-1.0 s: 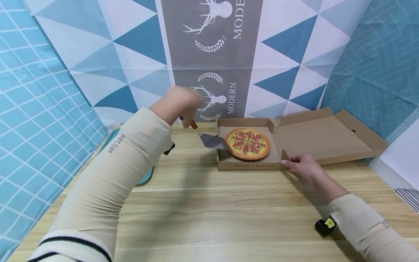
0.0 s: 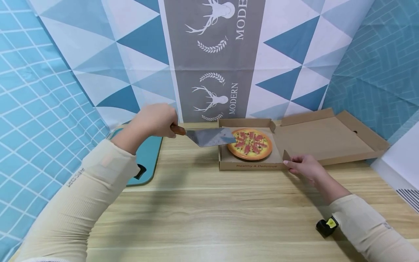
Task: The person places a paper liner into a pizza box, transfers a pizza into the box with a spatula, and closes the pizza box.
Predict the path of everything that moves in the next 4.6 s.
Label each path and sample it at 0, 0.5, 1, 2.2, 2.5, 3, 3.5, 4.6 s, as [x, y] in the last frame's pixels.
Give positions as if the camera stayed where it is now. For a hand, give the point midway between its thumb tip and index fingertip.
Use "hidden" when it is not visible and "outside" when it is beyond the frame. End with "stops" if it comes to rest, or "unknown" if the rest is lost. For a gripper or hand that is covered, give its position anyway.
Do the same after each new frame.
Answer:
metal spatula with wooden handle: [200, 136] [194, 140] [182, 143] [145, 146] [138, 146] [130, 148] [126, 150] [125, 152]
left hand: [165, 134] [157, 145] [144, 151] [113, 159] [105, 161] [97, 163] [93, 166] [105, 155]

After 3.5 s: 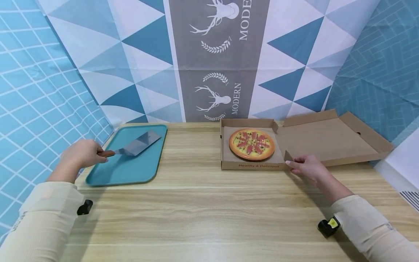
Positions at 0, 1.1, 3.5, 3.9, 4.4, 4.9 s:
metal spatula with wooden handle: [130, 148] [128, 151] [121, 154] stops
left hand: [98, 163] [109, 153] [220, 153] [221, 159] [217, 155] [212, 131]
right hand: [289, 162] [289, 162] [331, 149] [326, 145] [321, 142] [321, 142]

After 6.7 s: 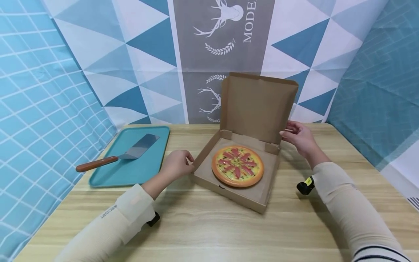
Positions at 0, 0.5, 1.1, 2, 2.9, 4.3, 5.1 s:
cardboard pizza box: [247, 146] [237, 146] [234, 146] [234, 145] [228, 140] [227, 139] [229, 151]
round toy pizza: [238, 166] [231, 168] [230, 169] [230, 170] [227, 165] stops
left hand: [187, 166] [182, 170] [183, 167] [202, 110] [194, 107] [187, 106] [190, 125]
right hand: [280, 126] [269, 125] [265, 123] [266, 122] [257, 115] [256, 112] [258, 127]

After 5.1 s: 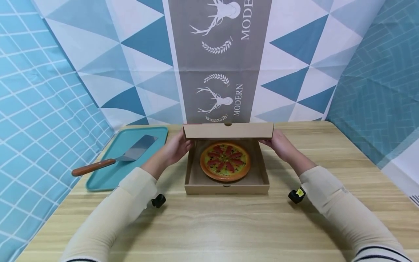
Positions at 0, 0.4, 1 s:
left hand: [187, 125] [183, 140] [184, 147]
right hand: [257, 127] [262, 136] [266, 142]

